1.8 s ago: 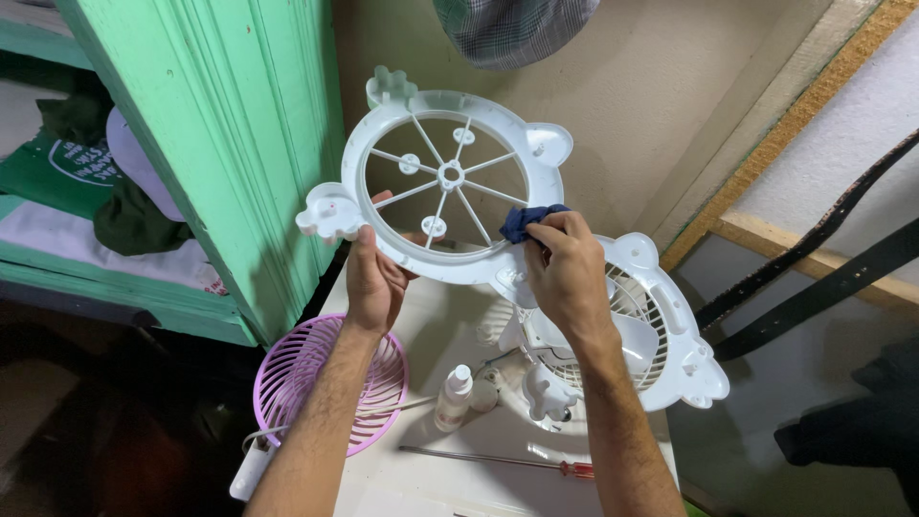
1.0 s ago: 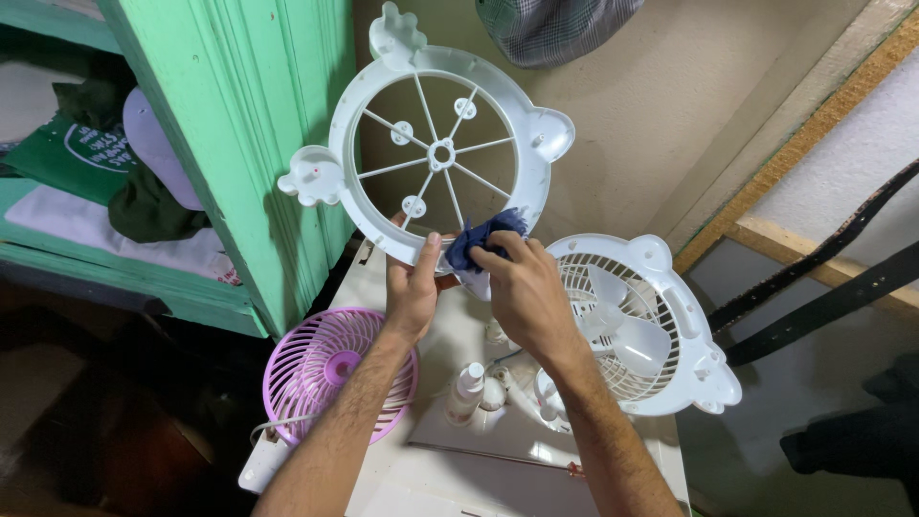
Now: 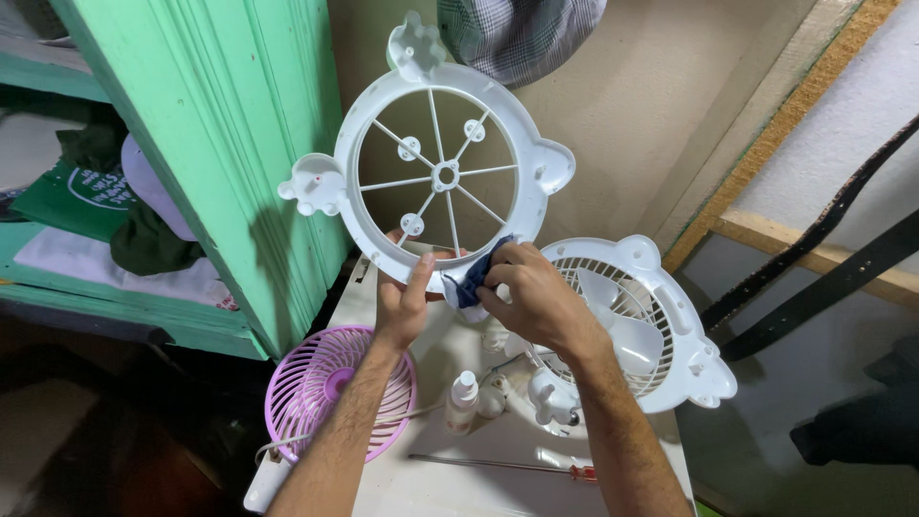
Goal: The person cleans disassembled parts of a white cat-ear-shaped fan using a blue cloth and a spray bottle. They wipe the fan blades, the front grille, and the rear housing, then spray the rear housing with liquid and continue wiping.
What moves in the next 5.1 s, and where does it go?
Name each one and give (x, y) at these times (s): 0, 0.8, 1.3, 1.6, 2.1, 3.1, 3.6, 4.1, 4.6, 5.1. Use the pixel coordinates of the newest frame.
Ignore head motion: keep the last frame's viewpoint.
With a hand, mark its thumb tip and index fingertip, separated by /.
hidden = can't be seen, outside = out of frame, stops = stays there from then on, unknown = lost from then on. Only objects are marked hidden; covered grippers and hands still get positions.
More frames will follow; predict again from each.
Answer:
white cat-ear fan frame with spokes: (445, 175) (444, 176) (456, 179) (456, 184) (457, 196) (443, 180) (453, 190) (428, 183) (465, 207) (482, 184)
dark blue cloth: (474, 276) (458, 277) (522, 235) (527, 233) (547, 208) (481, 265) (556, 214) (513, 235) (477, 224) (527, 208)
left hand: (426, 256)/(412, 225) (422, 259)/(405, 228) (425, 263)/(415, 228) (415, 264)/(408, 228) (399, 269)/(393, 236) (411, 263)/(398, 231) (404, 270)/(399, 232) (397, 270)/(383, 237) (465, 290)/(449, 250) (432, 273)/(405, 239)
right hand: (484, 298)/(487, 288) (467, 301)/(462, 278) (510, 261)/(515, 244) (520, 256)/(523, 240) (537, 258)/(543, 217) (484, 291)/(483, 283) (557, 240)/(565, 231) (532, 244)/(528, 235) (503, 248)/(492, 235) (572, 223)/(566, 208)

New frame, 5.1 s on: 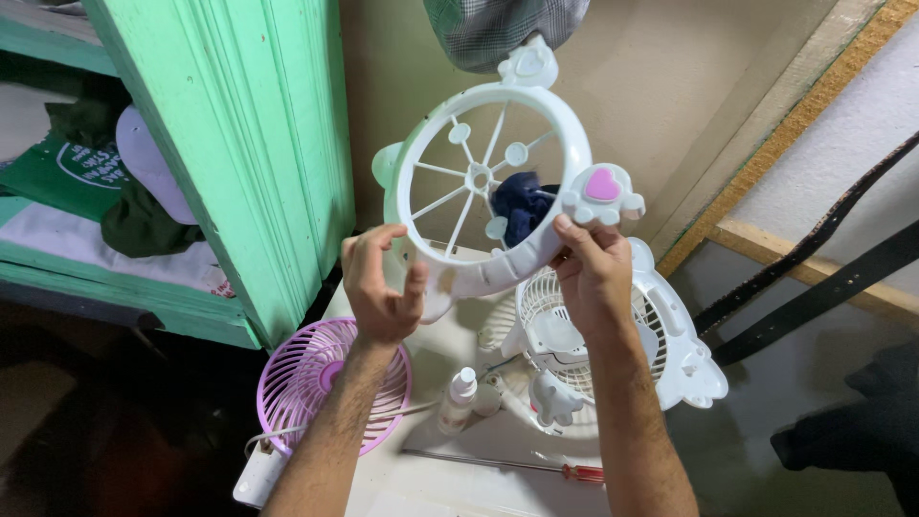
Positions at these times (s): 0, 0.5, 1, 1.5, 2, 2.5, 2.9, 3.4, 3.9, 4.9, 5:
white cat-ear fan frame with spokes: (480, 180) (472, 191) (443, 184) (445, 193) (453, 196) (449, 198) (467, 270) (493, 362) (545, 394) (662, 477) (666, 482)
dark blue cloth: (523, 205) (527, 212) (506, 294) (455, 358) stops
small clear spray bottle: (458, 401) (458, 401) (458, 401) (458, 401) (455, 415) (554, 424) (571, 495) outside (700, 502) (811, 484) (796, 496)
left hand: (426, 266)/(399, 232) (398, 241)/(425, 223) (393, 248)/(399, 220) (411, 258)/(407, 229) (422, 263)/(419, 234) (402, 274)/(411, 241) (411, 362)/(424, 311) (411, 478)/(440, 405) (443, 496)/(467, 422) outside/(566, 466) outside/(573, 469)
right hand: (568, 222)/(562, 207) (582, 221)/(563, 208) (511, 291)/(517, 291) (504, 371)/(475, 332) (457, 425)/(463, 383) (604, 386)/(567, 361) (584, 422)/(536, 465) (621, 439)/(573, 481) (727, 419)/(656, 455) (834, 381)/(748, 434) (808, 381)/(732, 440)

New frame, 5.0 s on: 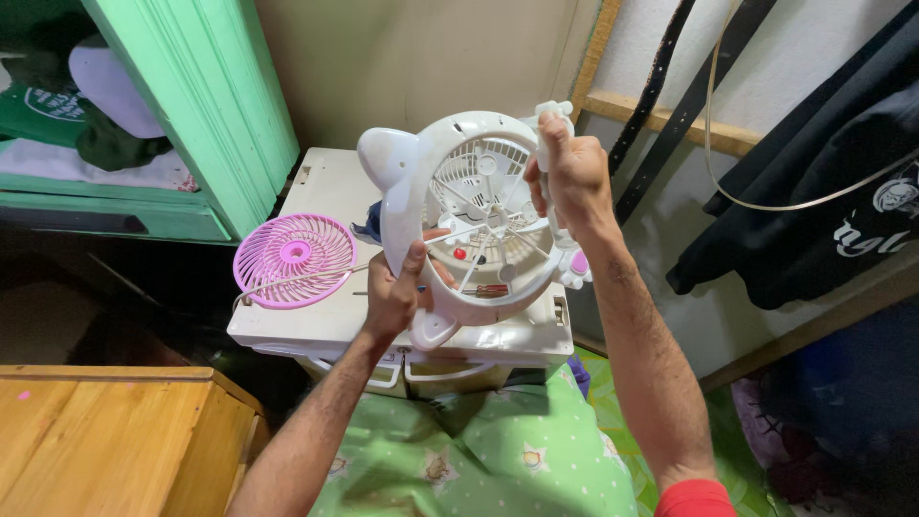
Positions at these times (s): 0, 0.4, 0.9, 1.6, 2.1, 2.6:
white cat-ear fan frame with spokes: (495, 220) (502, 231) (492, 219) (466, 149) (430, 135) (312, 133)
small clear spray bottle: (547, 184) hidden hidden hidden (465, 280) (397, 264)
left hand: (419, 245)/(443, 235) (425, 240)/(459, 237) (393, 227)/(452, 227) (355, 187)/(417, 170) (326, 189)/(386, 164) (221, 195)/(279, 165)
right hand: (550, 112)/(532, 182) (486, 138)/(487, 206) (455, 170)/(461, 233) (447, 251)/(457, 291) (461, 242)/(450, 276) (379, 276)/(385, 251)

